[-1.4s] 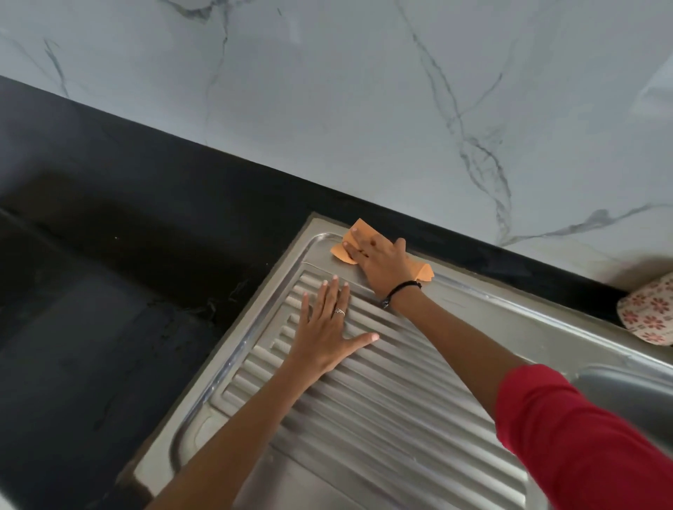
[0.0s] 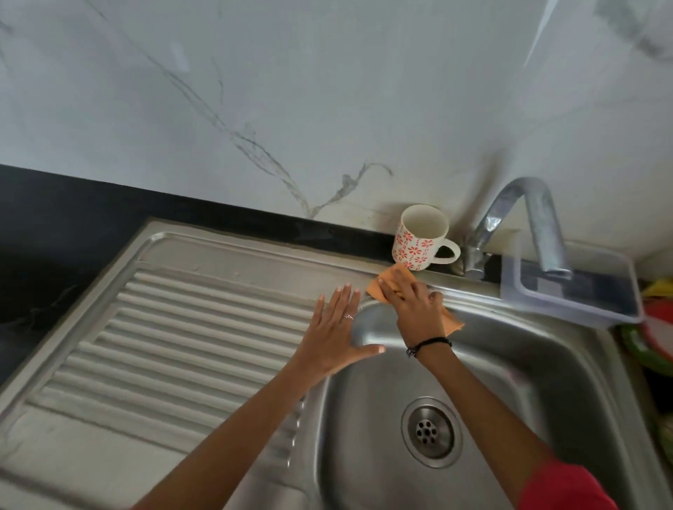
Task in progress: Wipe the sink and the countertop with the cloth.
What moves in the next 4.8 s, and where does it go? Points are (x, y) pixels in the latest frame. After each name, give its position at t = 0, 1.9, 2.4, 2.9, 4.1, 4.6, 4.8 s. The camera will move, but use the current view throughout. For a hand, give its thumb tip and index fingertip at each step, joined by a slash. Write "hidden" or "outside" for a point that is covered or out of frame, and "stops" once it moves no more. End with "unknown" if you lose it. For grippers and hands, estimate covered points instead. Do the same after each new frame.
orange cloth: (408, 297) hidden (534, 334) (595, 364) outside outside outside
clear plastic container: (571, 282) hidden (557, 261) (554, 277) (550, 269) stops

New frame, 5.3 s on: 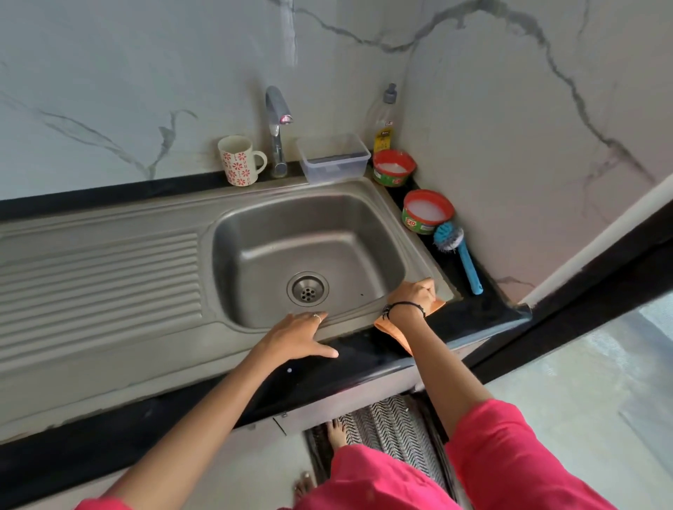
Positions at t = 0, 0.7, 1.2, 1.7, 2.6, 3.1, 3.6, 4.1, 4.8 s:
orange cloth: (405, 319) (342, 274) (399, 300) (344, 321) (196, 371) (116, 395) (15, 421) outside outside
left hand: (339, 352)/(326, 306) (311, 349)/(271, 298) (328, 341)/(284, 299) (309, 359)/(240, 337) (164, 420)/(59, 413) (74, 446)/outside outside outside outside
right hand: (404, 299)/(417, 302) (330, 265)/(314, 264) (391, 319)/(376, 320) (335, 332)/(319, 337) (172, 381)/(145, 386) (88, 406)/(57, 415) outside outside outside

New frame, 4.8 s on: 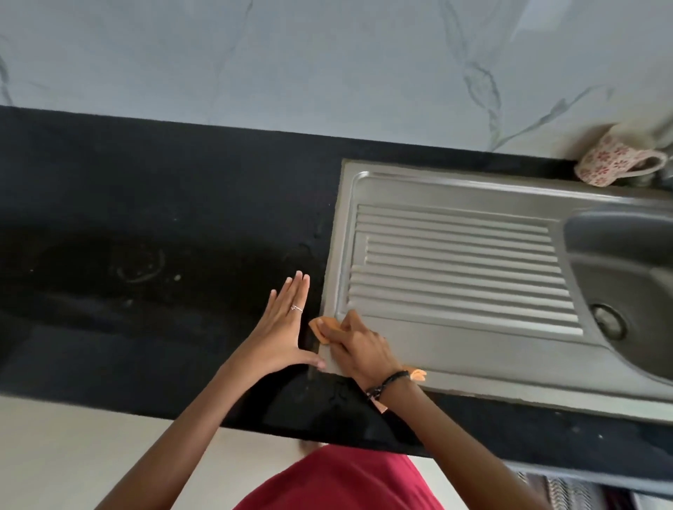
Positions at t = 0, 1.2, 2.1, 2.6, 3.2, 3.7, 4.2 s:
orange cloth: (355, 355) (342, 261) (346, 212) (404, 216) (454, 217) (399, 210) (375, 198)
left hand: (330, 360)/(303, 270) (320, 236)/(313, 196) (330, 202)/(326, 166) (338, 196)/(335, 159) (360, 217)/(353, 167) (360, 243)/(337, 185) (353, 236)/(332, 186)
right hand: (329, 341)/(315, 318) (344, 238)/(341, 225) (351, 173)/(360, 166) (409, 183)/(415, 174) (474, 186)/(441, 193) (390, 175)/(394, 176) (352, 205)/(356, 185)

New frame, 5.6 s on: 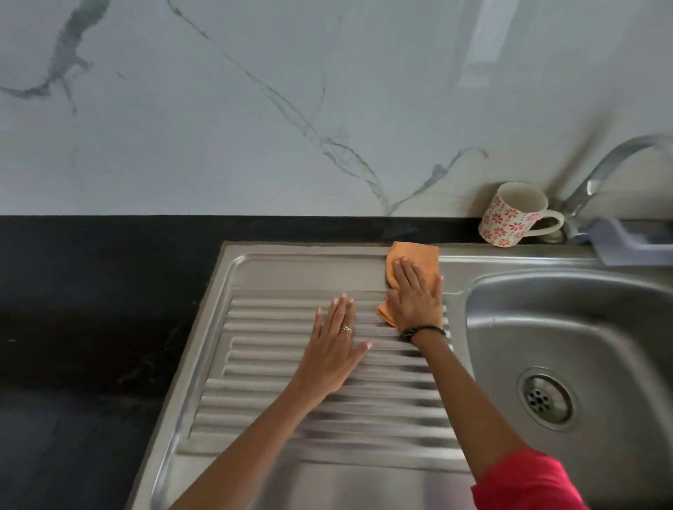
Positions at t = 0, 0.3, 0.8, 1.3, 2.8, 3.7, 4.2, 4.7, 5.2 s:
orange cloth: (412, 277) (454, 282) (465, 309) (424, 311) (313, 323) (451, 343) (380, 346) (235, 347) (262, 378)
left hand: (372, 342)/(351, 295) (421, 345)/(401, 303) (412, 355)/(403, 311) (342, 348)/(328, 305) (269, 368)/(249, 326) (364, 406)/(339, 351) (273, 400)/(249, 358) (157, 450)/(167, 382) (216, 470)/(208, 392)
right hand: (394, 289)/(396, 260) (432, 287)/(443, 263) (450, 307)/(472, 291) (399, 310)/(408, 291) (287, 339)/(300, 307) (429, 346)/(454, 318) (353, 354)/(373, 323) (203, 366)/(215, 328) (229, 434)/(244, 404)

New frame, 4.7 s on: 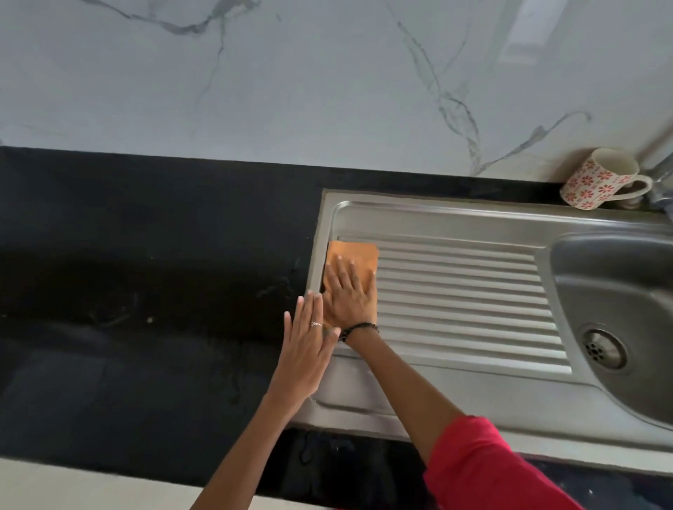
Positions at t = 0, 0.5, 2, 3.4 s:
orange cloth: (351, 276) (379, 302) (494, 356) (452, 383)
left hand: (338, 332)/(317, 292) (399, 345)/(362, 298) (465, 395)/(451, 349) (430, 423)/(409, 368)
right hand: (326, 289)/(332, 259) (360, 341)/(358, 324) (485, 375)/(469, 331) (460, 409)/(418, 387)

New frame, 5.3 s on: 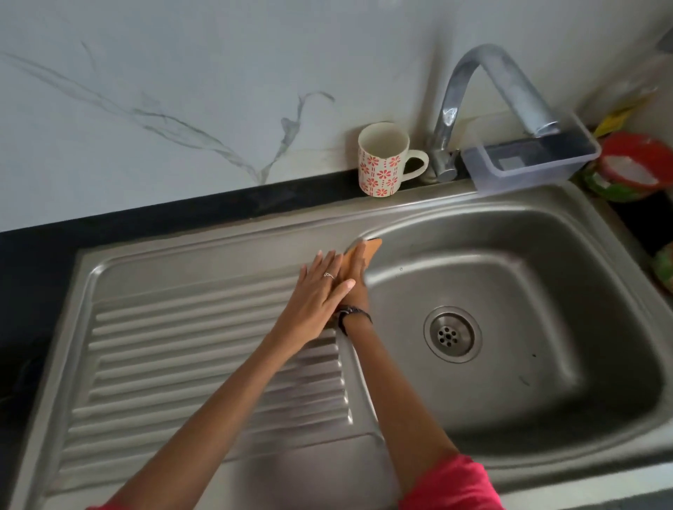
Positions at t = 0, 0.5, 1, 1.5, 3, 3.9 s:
orange cloth: hidden hidden (376, 255) (362, 339) (423, 451) (633, 406)
left hand: (349, 279)/(338, 249) (343, 249)/(336, 226) (339, 271)/(335, 245) (352, 300)/(345, 268) (394, 400)/(387, 355) (567, 427)/(556, 421)

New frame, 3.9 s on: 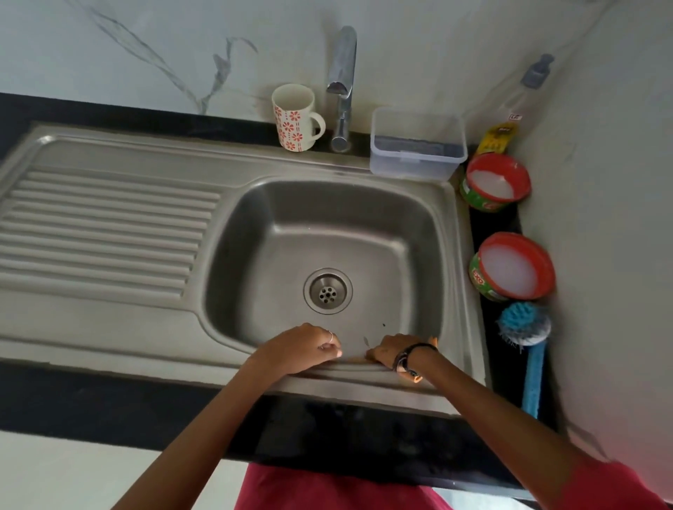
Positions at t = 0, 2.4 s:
left hand: (339, 349)/(342, 350) (304, 271)/(324, 265)

